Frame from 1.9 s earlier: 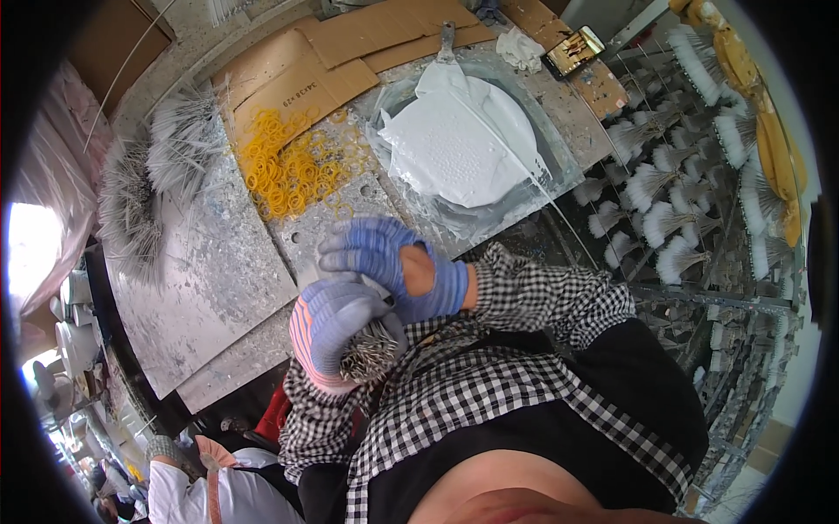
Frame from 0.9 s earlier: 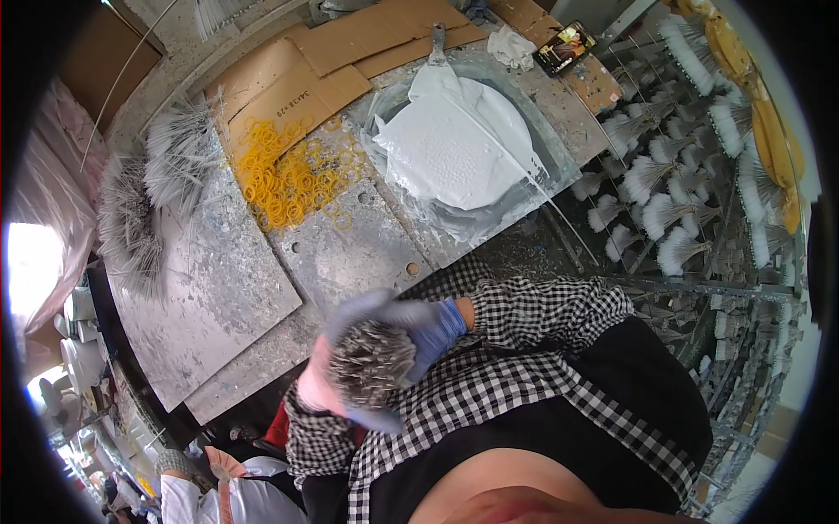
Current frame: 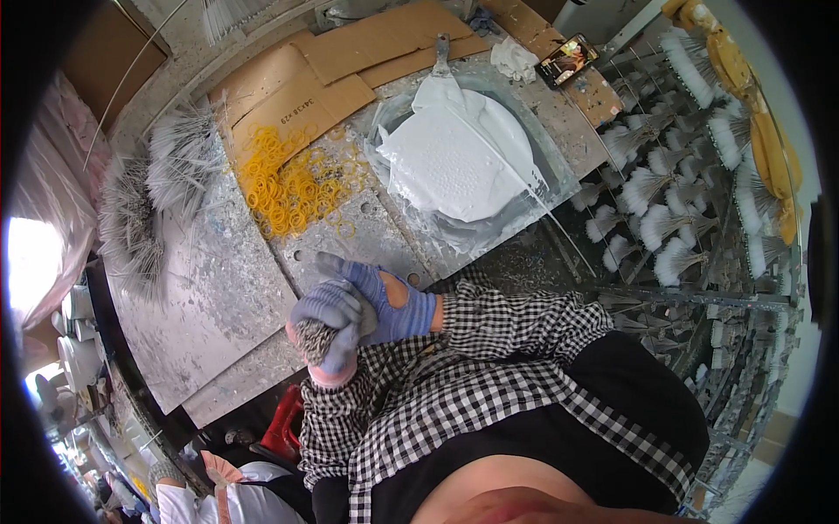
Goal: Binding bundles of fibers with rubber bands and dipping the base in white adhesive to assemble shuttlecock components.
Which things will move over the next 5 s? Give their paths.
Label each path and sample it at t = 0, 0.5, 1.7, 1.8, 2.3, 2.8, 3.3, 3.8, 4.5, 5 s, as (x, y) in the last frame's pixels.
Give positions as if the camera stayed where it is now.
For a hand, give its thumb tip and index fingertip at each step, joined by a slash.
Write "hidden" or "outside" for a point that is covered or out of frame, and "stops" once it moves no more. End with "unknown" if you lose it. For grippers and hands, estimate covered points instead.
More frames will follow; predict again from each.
bundle of grey fibers: (325, 333) (396, 400) hidden hidden hidden (301, 310) (344, 338) (356, 359) (358, 273) (353, 293)
left hand: (358, 330)/(339, 311) (422, 434)/(411, 322) (345, 268)/(329, 247) (347, 263)/(331, 242) (365, 296)/(345, 276) (327, 296)/(317, 280) (401, 338)/(344, 277) (384, 320)/(367, 303) (377, 268)/(364, 258) (374, 287)/(358, 277)
right hand: (347, 346)/(323, 265) (416, 404)/(367, 375) (287, 353)/(245, 304) (325, 395)/(281, 349) (313, 361)/(294, 314) (344, 360)/(259, 302) (372, 375)/(326, 321) (360, 335)/(314, 280) (374, 306)/(351, 237) (372, 229)/(369, 221)

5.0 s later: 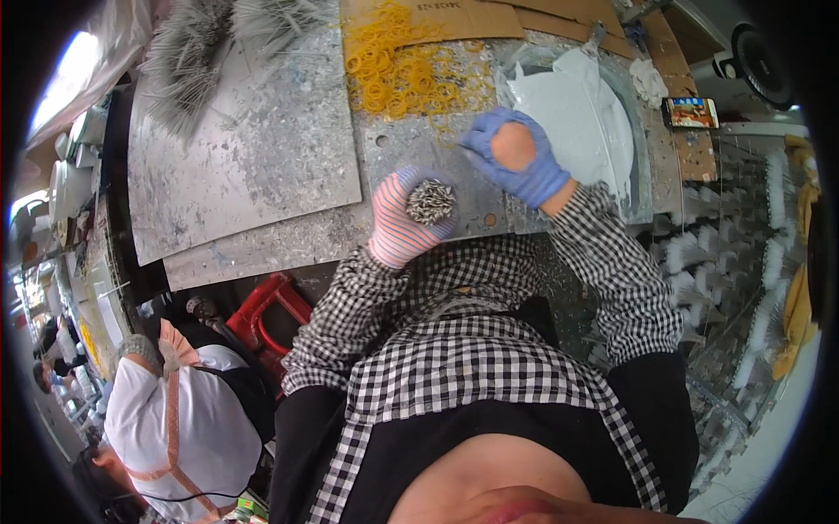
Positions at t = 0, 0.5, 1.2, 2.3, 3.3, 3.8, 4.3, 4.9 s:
bundle of grey fibers: (430, 203) (363, 191) (390, 214) (463, 280) (423, 184) (412, 182) (415, 178) (451, 188)
left hand: (454, 207)/(446, 189) (413, 183)/(408, 172) (430, 218)/(415, 194) (497, 297)/(488, 285) (421, 137)/(419, 127) (448, 182)/(445, 172) (452, 179)/(449, 166) (484, 152)/(480, 87)
right hand: (473, 150)/(472, 141) (438, 166)/(441, 155) (471, 231)/(453, 182) (486, 189)/(456, 187) (392, 348)/(359, 316) (408, 368)/(372, 339) (429, 389)/(388, 358) (450, 199)/(452, 135)

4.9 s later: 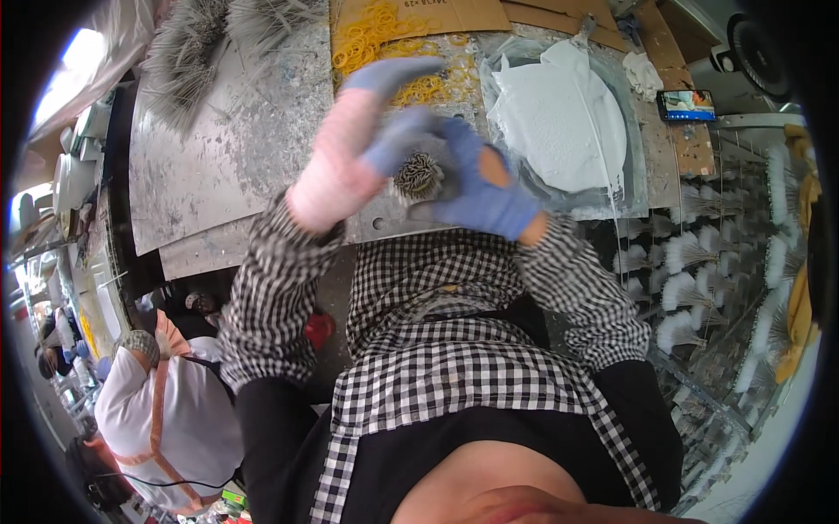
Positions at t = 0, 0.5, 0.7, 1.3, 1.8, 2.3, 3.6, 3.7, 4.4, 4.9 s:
bundle of grey fibers: (418, 176) hidden hidden hidden hidden hidden hidden hidden (590, 145) (442, 166)
left hand: (435, 131)/(434, 72) (468, 188)/(461, 167) (467, 152)/(457, 123) (478, 154)/(471, 118) (610, 156)/(594, 125) (624, 145)/(598, 133) (628, 150)/(607, 134) (622, 152)/(606, 133) (630, 112)/(617, 97) (402, 168)/(443, 166)
right hand: (418, 187)/(419, 124) (380, 188)/(376, 158) (361, 186)/(356, 165) (368, 200)/(366, 178) (504, 163)/(515, 118) (537, 141)/(548, 116) (533, 142)/(545, 115) (526, 144)/(543, 111) (554, 129)/(565, 116) (461, 224)/(443, 228)

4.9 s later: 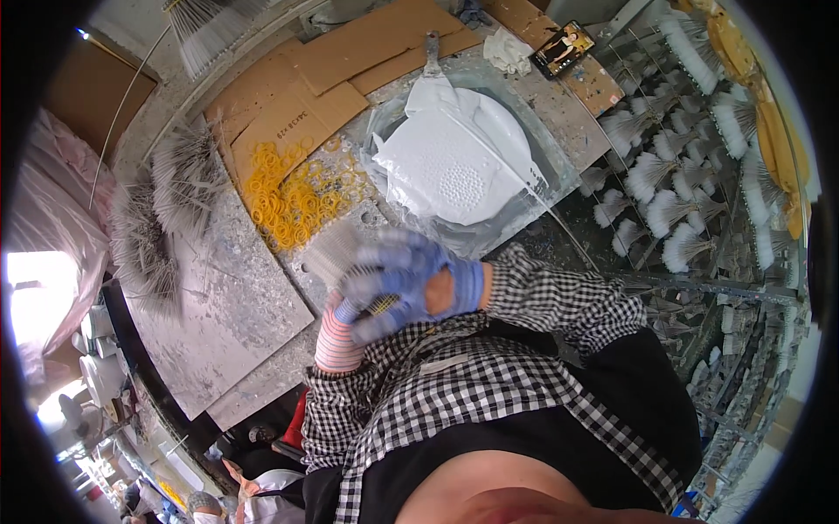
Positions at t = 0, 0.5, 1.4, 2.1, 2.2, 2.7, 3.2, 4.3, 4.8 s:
bundle of grey fibers: (351, 272) (355, 290) (380, 266) (331, 266) (323, 270) (379, 276) (375, 267) (343, 223) (349, 195)
left hand: (334, 281)/(363, 260) (377, 289)/(369, 271) (419, 284)/(393, 260) (343, 279)/(297, 251) (314, 270)/(298, 239) (343, 244)/(375, 240) (377, 267)/(384, 246) (354, 228)/(344, 212) (367, 203)/(355, 178)
right hand: (381, 312)/(353, 334) (438, 324)/(420, 319) (432, 308)/(423, 303) (453, 284)/(451, 276) (459, 261)/(454, 252) (362, 259)/(373, 237) (392, 274)/(386, 239) (386, 239)/(378, 223) (389, 222)/(382, 200)

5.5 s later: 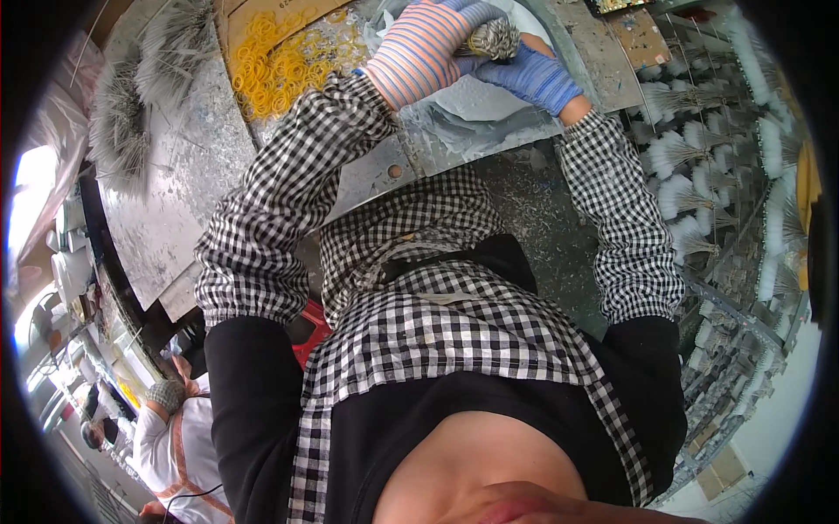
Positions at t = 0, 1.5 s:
bundle of grey fibers: (492, 41) (465, 63)
left hand: (484, 53)/(505, 14) (462, 75)/(480, 39)
right hand: (471, 73)/(482, 56) (455, 81)/(463, 71)

